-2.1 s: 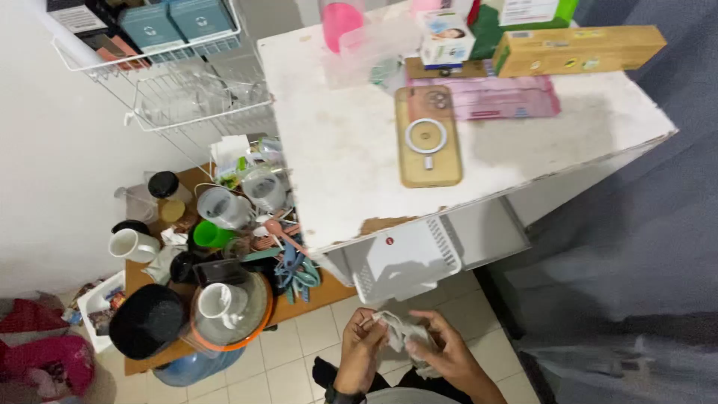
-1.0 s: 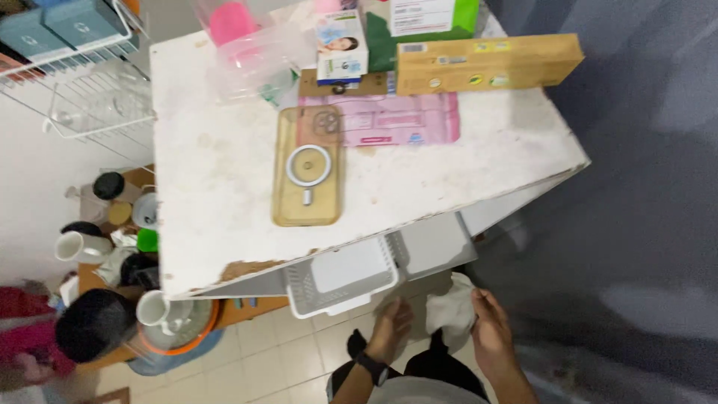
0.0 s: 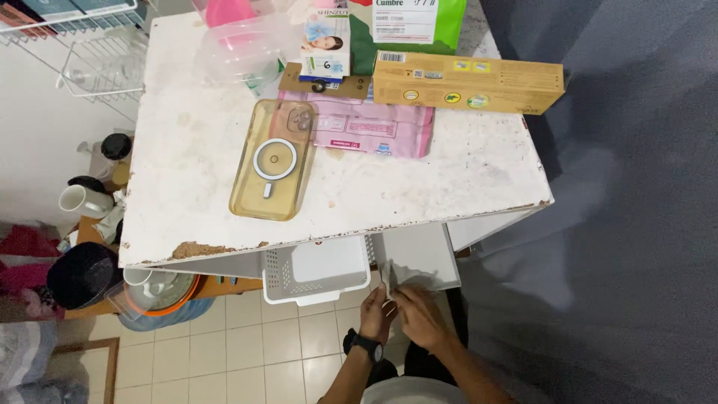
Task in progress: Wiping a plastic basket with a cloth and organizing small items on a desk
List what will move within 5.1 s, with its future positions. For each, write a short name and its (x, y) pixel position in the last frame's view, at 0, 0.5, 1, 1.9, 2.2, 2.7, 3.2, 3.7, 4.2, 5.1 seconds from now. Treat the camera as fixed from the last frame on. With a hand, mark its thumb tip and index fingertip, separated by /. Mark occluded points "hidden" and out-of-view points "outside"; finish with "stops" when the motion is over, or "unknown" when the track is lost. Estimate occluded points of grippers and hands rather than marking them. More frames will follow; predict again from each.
white wiping cloth: (388, 278) (417, 299) (413, 278) (407, 298) (433, 258) (397, 253) (409, 248) (426, 246) (434, 255) (413, 327)
gray plastic tray: (417, 254) (421, 269) (429, 279) (434, 287) (433, 301) (434, 309) stops
left hand: (383, 285)/(394, 288) (378, 294)/(393, 297) (389, 295)/(392, 290) (386, 289)/(397, 286) (388, 295)/(396, 291) (390, 308)/(392, 302) (390, 310)/(394, 304) (389, 304)/(394, 301) stops
right hand: (404, 307)/(388, 293) (433, 324)/(415, 312) (409, 312)/(400, 288) (401, 338)/(396, 310) (420, 279)/(426, 258) (392, 280)/(387, 262) (411, 267)/(397, 246) (422, 264)/(419, 246) (428, 285)/(428, 262) (419, 361)/(399, 339)

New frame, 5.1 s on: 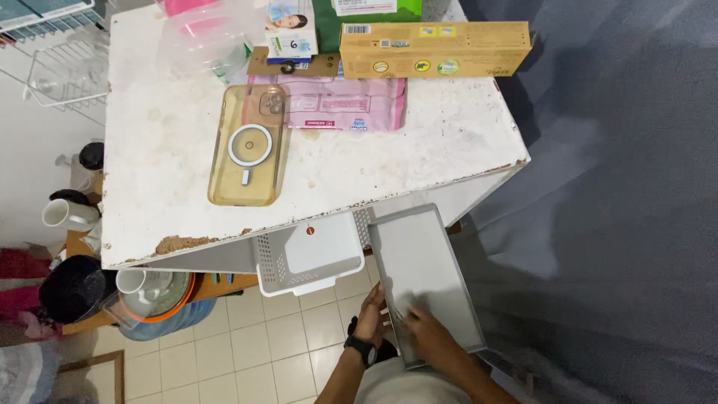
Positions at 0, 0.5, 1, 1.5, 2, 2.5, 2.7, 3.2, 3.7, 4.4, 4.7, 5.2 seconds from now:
white wiping cloth: (411, 305) (399, 289) (454, 246) (473, 325) (468, 279) (445, 300) (419, 305) (442, 305) (441, 260) (419, 223) (395, 258) (392, 249)
gray plastic tray: (425, 285) (426, 281) (420, 280) (421, 273) (415, 250) (415, 247) (413, 246) (415, 247) (413, 248) (421, 255) (421, 260) (426, 267)
left hand: (381, 284)/(389, 280) (383, 281)/(390, 278) (383, 283)/(387, 276) (382, 273)/(386, 268) (392, 291)/(391, 283) (382, 280)/(380, 270) (377, 276)/(377, 267) (383, 275)/(382, 267) (384, 276)/(383, 268) (390, 286)/(391, 277) (390, 292)/(389, 283) (391, 304)/(392, 296)
right hand: (419, 337)/(398, 319) (408, 328)/(389, 307) (458, 256)/(458, 246) (474, 324)/(473, 313) (468, 282)/(465, 283) (441, 305)/(440, 305) (431, 302)/(443, 302) (441, 324)/(439, 320) (442, 276)/(440, 263) (418, 250)/(408, 228) (405, 284)/(388, 263) (403, 290)/(381, 262)

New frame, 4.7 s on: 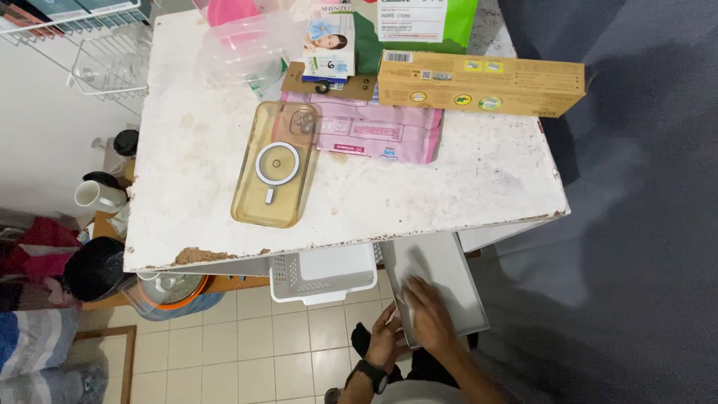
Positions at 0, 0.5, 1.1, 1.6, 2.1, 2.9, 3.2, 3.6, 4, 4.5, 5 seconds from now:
white wiping cloth: (408, 278) (405, 268) (406, 283) (388, 256) (419, 313) (407, 329) (427, 329) (465, 315) (444, 259) (452, 307) (465, 281)
gray plastic tray: (434, 283) (440, 291) (435, 300) (439, 301) (434, 292) (428, 279) (429, 275) (429, 276) (429, 277) (429, 271) (425, 268)
left hand: (399, 313)/(399, 302) (399, 325)/(401, 316) (399, 334)/(402, 328) (401, 338)/(403, 333) (401, 334)/(404, 327) (392, 317)/(399, 310) (396, 310)/(403, 309) (397, 311)/(404, 309) (393, 310)/(405, 314) (391, 295)/(399, 299) (388, 281)/(400, 291)
right hand: (416, 306)/(400, 283) (413, 311)/(393, 281) (414, 308)/(399, 291) (395, 289)/(383, 253) (417, 327)/(407, 319) (397, 362)/(394, 355) (433, 358)/(428, 356) (458, 340)/(455, 333) (434, 291)/(431, 266) (447, 329)/(435, 301) (478, 300)/(464, 292)

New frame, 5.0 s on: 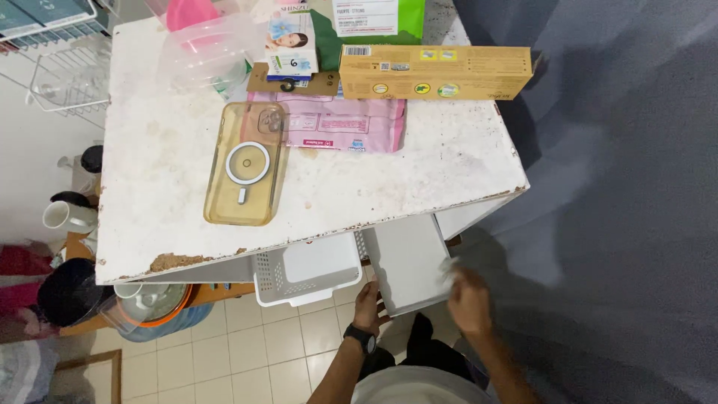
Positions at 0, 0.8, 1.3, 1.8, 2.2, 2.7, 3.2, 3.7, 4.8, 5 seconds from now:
white wiping cloth: (449, 267) (398, 309) (391, 292) (296, 306) (345, 310) (288, 325) (287, 345) (320, 329) (258, 317) (325, 306)
white perforated plastic basket: (307, 267) (307, 267) (307, 267) (307, 267) (307, 267) (307, 267) (310, 277) (310, 276) (302, 279) (308, 285)
left hand: (374, 274)/(387, 283) (372, 268)/(378, 266) (310, 309)/(312, 307) (281, 300)/(294, 300) (273, 306)/(287, 306) (269, 303)/(273, 299) (259, 300)/(276, 296) (256, 302)/(274, 290) (245, 319)/(283, 298) (246, 325)/(279, 308)
right hand: (462, 285)/(449, 278) (404, 293)/(397, 299) (400, 283)/(395, 283) (321, 315)/(290, 305) (356, 313)/(357, 294) (296, 300)/(294, 301) (288, 334)/(289, 331) (335, 307)/(324, 305) (257, 319)/(247, 309) (325, 308)/(334, 309)

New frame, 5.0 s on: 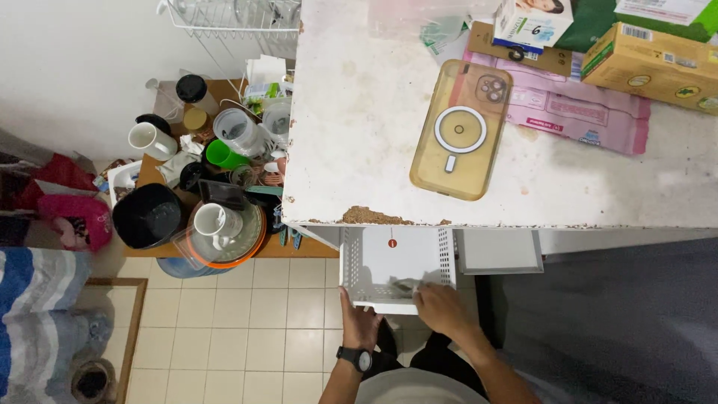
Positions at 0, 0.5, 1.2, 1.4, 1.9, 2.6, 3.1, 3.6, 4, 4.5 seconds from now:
white wiping cloth: (411, 290) (373, 303) (372, 287) (372, 271) (407, 240) (358, 258) (367, 256) (371, 256) (368, 248) (425, 272)
white perforated plastic basket: (397, 265) (401, 272) (403, 280) (401, 280) (403, 284) (402, 290) (401, 295) (400, 301) stops
left hand: (339, 291)/(359, 281) (349, 277)/(360, 274) (352, 280)/(352, 272) (350, 282)/(357, 272) (347, 286)/(357, 276) (348, 287)/(353, 279) (346, 296)/(349, 290) (346, 310)/(350, 299) stops
right hand: (413, 293)/(417, 295) (397, 328)/(379, 318) (379, 303)/(361, 296) (400, 295)/(369, 275) (402, 269)/(414, 243) (355, 293)/(348, 273) (359, 290)/(353, 267) (372, 282)/(360, 271) (359, 269)/(352, 267) (428, 290)/(422, 274)

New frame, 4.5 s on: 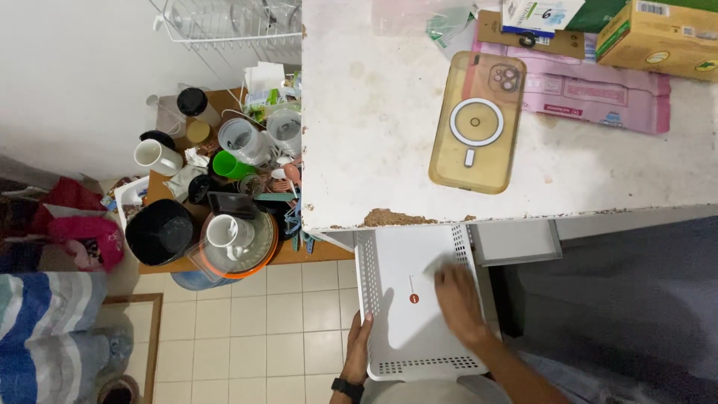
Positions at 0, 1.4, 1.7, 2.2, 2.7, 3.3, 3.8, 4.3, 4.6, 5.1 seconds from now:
white wiping cloth: (444, 267) (351, 266) (372, 362) (371, 307) (367, 254) (402, 242) (447, 262) (443, 279) (401, 278) (417, 319)
left hand: (369, 313)/(373, 303) (341, 312)/(361, 305) (336, 313)/(365, 304) (355, 310)/(375, 301) (362, 311)/(376, 302) (363, 315)/(372, 305) (365, 316)/(377, 308) (366, 315)/(376, 306) (366, 313)/(378, 304) (366, 308)/(376, 300)
right hand: (448, 285)/(441, 269) (351, 275)/(354, 251) (373, 365)/(367, 358) (368, 317)/(364, 309) (375, 299)/(359, 268) (405, 284)/(407, 249) (424, 293)/(434, 264) (436, 310)/(438, 289) (405, 311)/(390, 288) (416, 346)/(430, 353)

